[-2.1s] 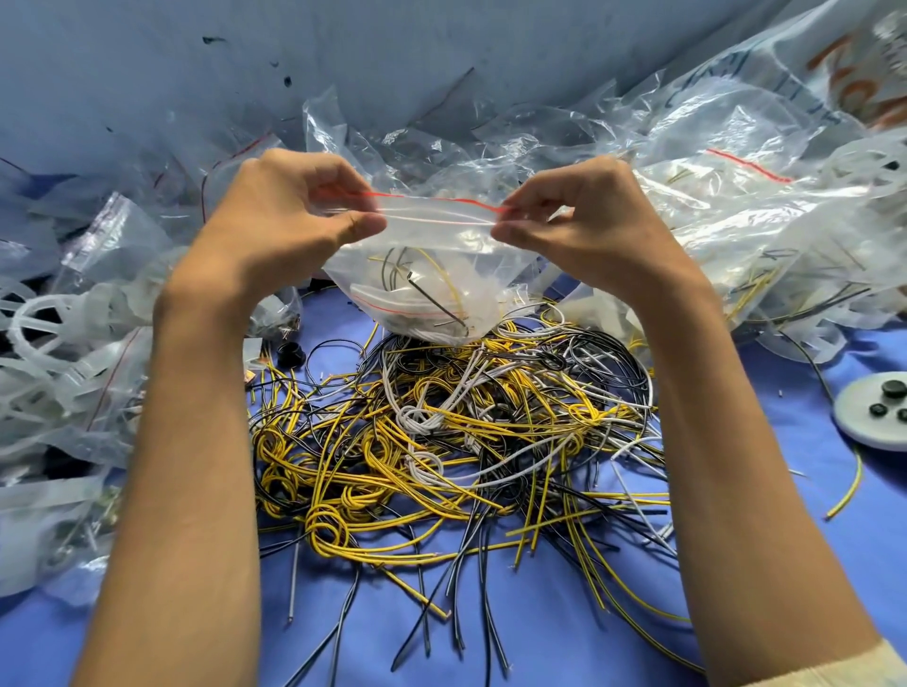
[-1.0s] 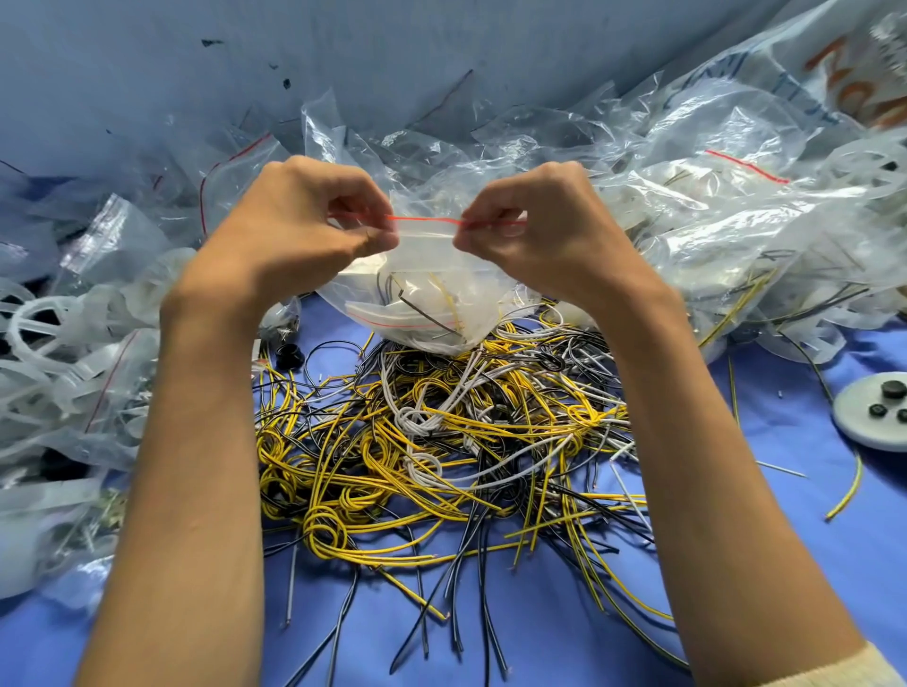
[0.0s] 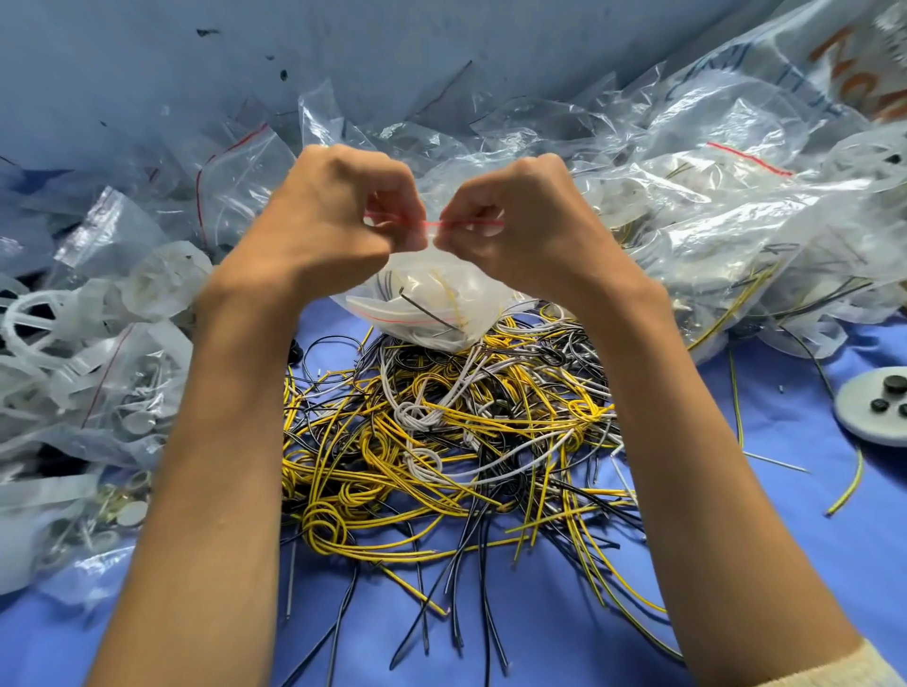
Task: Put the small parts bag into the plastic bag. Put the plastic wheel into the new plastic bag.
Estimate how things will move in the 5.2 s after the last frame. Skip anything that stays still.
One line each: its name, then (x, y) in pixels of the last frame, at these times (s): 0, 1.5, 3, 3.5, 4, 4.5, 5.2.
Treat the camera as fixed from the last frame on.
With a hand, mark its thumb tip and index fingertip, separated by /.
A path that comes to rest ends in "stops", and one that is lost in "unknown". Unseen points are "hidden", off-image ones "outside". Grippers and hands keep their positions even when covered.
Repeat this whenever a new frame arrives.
filled clear zip bag with red seal: (429, 283) (427, 277) (422, 255) (431, 233) (624, 182) (620, 183) (639, 182)
left hand: (420, 242)/(433, 228) (382, 237)/(399, 216) (365, 204)/(362, 188) (390, 133)/(378, 117) (265, 343)/(262, 313) (318, 319)/(302, 306) (371, 285)/(354, 266)
right hand: (441, 232)/(435, 229) (468, 225)/(456, 217) (483, 178)/(490, 170) (475, 218)/(509, 253) (689, 151)/(697, 142) (542, 245)/(580, 201) (554, 232)/(581, 208)

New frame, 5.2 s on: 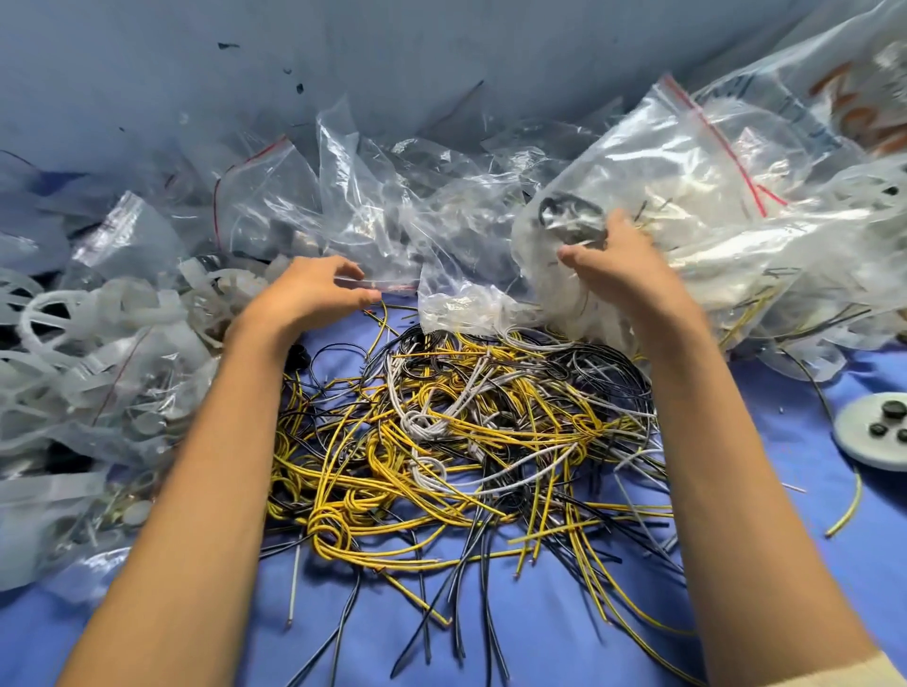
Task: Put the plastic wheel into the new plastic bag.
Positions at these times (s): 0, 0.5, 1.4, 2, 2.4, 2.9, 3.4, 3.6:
filled clear zip bag with red seal: (645, 205) (621, 209) (627, 191) stops
clear zip bag with red seal: (359, 205) (362, 215) (437, 285) (466, 249) (464, 237) (456, 255) (467, 220) (395, 191)
left hand: (381, 296)/(364, 277) (380, 213)/(367, 219) (455, 172)/(439, 111) (393, 219)/(442, 224) (423, 246)/(448, 188) (383, 236)/(416, 235) (399, 209)/(473, 146) (445, 242)/(531, 181)
right hand: (562, 251)/(588, 228) (539, 255)/(558, 285) (463, 236)/(457, 260) (528, 249)/(550, 236) (525, 248)/(508, 238) (531, 274)/(489, 274) (518, 262)/(487, 239) (506, 235)/(492, 221)

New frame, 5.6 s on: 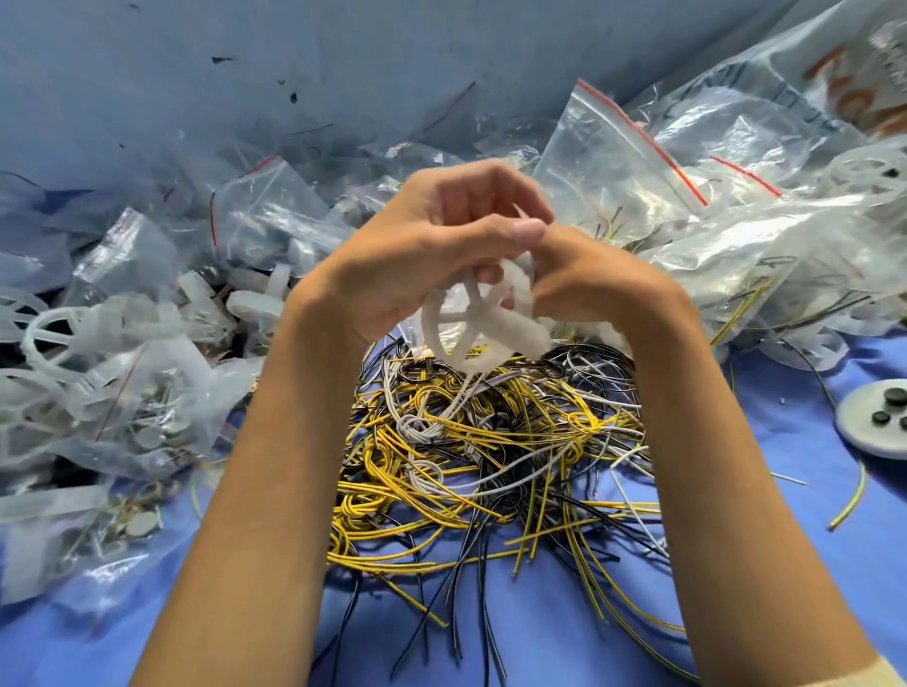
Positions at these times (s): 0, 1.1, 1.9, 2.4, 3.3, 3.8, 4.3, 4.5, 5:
clear zip bag with red seal: (496, 312) (426, 214) (431, 285) (429, 288) (455, 319) (449, 300) (456, 301) (459, 293) (457, 260)
white plastic spoked wheel: (475, 319) hidden (425, 313) (422, 316) (425, 324) (427, 329) (437, 329) (437, 326) (439, 310)
white plastic spoked wheel: (258, 307) (258, 307) hidden hidden (427, 299) (434, 286) (444, 270) (441, 261) (450, 246)
left hand: (546, 238)/(546, 225) (480, 256)/(488, 262) (325, 282)/(313, 296) (329, 286)/(298, 304) (502, 202)/(455, 211) (455, 269)/(456, 262) (449, 284)/(487, 261) (448, 279)/(490, 253) (447, 248)/(470, 211)
right hand: (499, 295)/(479, 240) (479, 290)/(450, 246) (470, 282)/(468, 207) (466, 275)/(467, 205) (460, 284)/(447, 232) (492, 280)/(453, 208) (496, 273)/(454, 210) (493, 266)/(456, 188) (498, 264)/(450, 158)

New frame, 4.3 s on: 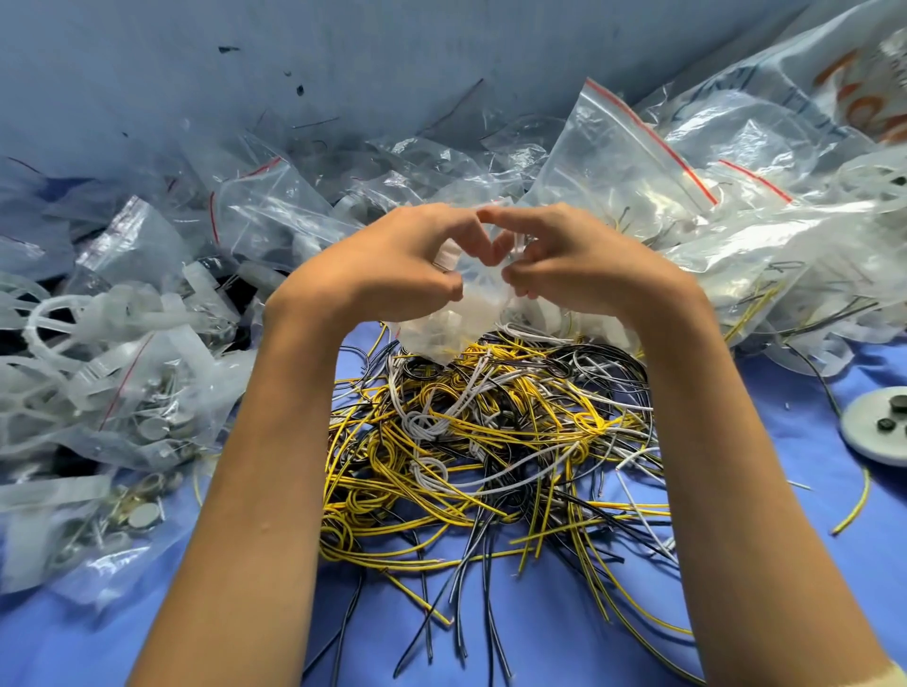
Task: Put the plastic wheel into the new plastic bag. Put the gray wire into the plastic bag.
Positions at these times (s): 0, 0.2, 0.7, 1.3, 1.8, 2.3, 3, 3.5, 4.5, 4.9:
clear zip bag with red seal: (465, 297) (468, 290) (467, 256) (448, 244) (436, 229) (442, 212) (424, 294) (420, 294) (411, 321) (406, 322)
white plastic spoked wheel: (446, 326) (446, 323) (450, 306) hidden hidden hidden hidden (406, 318) (403, 334) (399, 334)
white plastic spoked wheel: (453, 266) (451, 258) (459, 242) (450, 237) hidden hidden hidden hidden hidden hidden
knotted gray wire: (428, 422) (428, 422) (428, 422) (428, 422) (428, 422) (428, 422) (428, 422) (428, 421) (447, 420) (443, 403)
left hand: (458, 281)/(498, 259) (458, 275)/(500, 250) (457, 244)/(480, 208) (479, 280)/(434, 186) (467, 254)/(427, 225) (483, 268)/(413, 151) (485, 324)/(462, 264) (453, 231)/(422, 232) (480, 282)/(477, 288) (476, 277)/(471, 286)
right hand: (505, 271)/(465, 206) (502, 263)/(467, 184) (508, 262)/(463, 154) (496, 263)/(449, 212) (502, 249)/(451, 234) (491, 226)/(466, 180) (489, 363)/(472, 357) (469, 407)/(442, 391) (460, 388)/(446, 372) (459, 404)/(445, 394)

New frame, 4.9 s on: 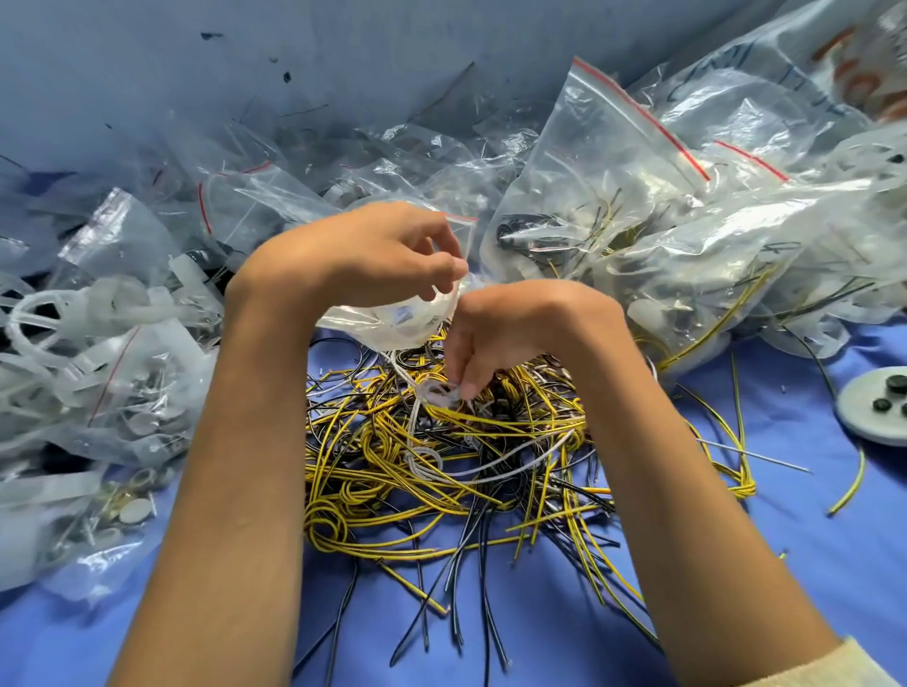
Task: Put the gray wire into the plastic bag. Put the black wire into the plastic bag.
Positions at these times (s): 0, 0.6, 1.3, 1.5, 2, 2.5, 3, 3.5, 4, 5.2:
clear zip bag with red seal: (397, 310) (392, 293) (398, 283) (397, 276) (412, 278) (409, 283) (417, 266) (409, 264) (388, 251) (400, 249)
white plastic spoked wheel: (390, 323) (371, 310) (377, 304) (375, 300) (390, 309) (387, 308) (382, 304) (380, 299) (364, 296) (375, 301)
knotted gray wire: (437, 392) (405, 275) (452, 180) (440, 182) (446, 254) (431, 301) (419, 277) (404, 267) (388, 255) (394, 253)
left hand: (467, 263)/(463, 272) (449, 236)/(452, 210) (455, 179)/(447, 227) (457, 188)/(447, 205) (401, 218)/(421, 216) (437, 206)/(467, 208) (423, 174)/(442, 172) (405, 162)/(426, 159) (327, 140)/(343, 135) (347, 144)/(365, 143)
right hand: (453, 393)/(439, 384) (451, 236)/(447, 273) (466, 162)/(464, 205) (460, 166)/(449, 202) (459, 230)/(453, 260) (450, 280)/(439, 299) (426, 299)/(438, 302) (418, 275)/(393, 253) (415, 351)/(393, 330) (430, 371)/(439, 351)

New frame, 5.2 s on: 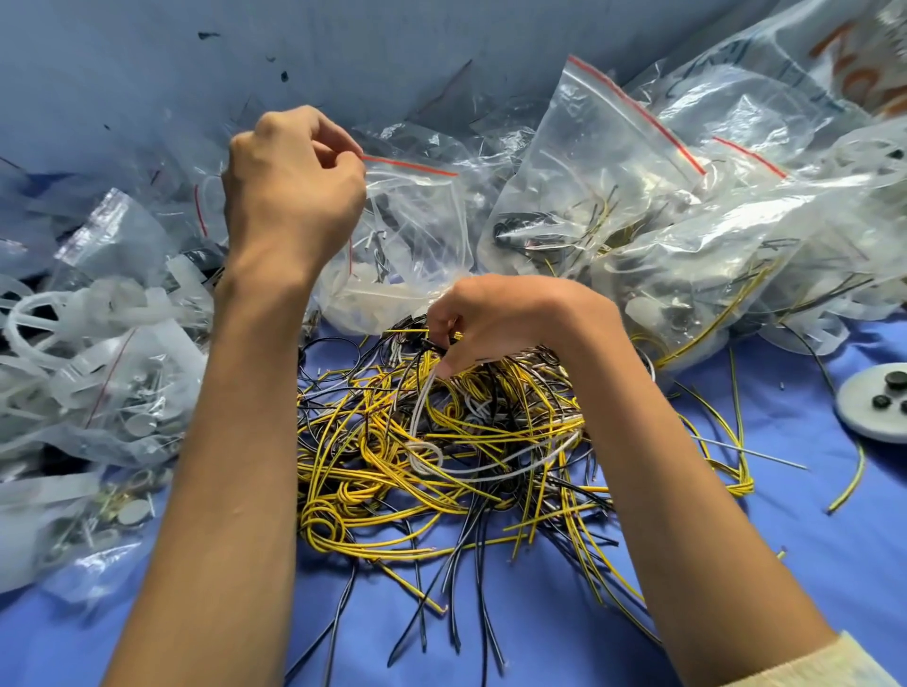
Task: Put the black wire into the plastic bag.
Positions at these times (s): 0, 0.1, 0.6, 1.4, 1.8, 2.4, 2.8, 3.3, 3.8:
clear zip bag with red seal: (397, 248) (398, 248) (396, 249) (404, 267) (406, 270) (397, 277) (394, 280) (399, 289) (395, 274)
knotted black wire: (442, 340) (446, 331) (463, 266) (450, 171) (446, 69) (424, 294) (410, 291) (425, 310) (405, 280)
left hand: (342, 143)/(360, 142) (344, 143)/(359, 143) (346, 148)/(361, 146) (401, 188)/(406, 200) (412, 190)/(420, 203) (421, 193)/(425, 200) (428, 193)/(429, 198) (444, 207)/(446, 213) (422, 185)/(421, 194)
right hand: (427, 371)/(436, 351) (427, 361)/(441, 343) (446, 250)/(447, 267) (452, 217)/(441, 182) (447, 174)/(433, 60) (461, 265)/(431, 266) (421, 304)/(399, 251) (442, 343)/(410, 308) (438, 302)/(406, 292)

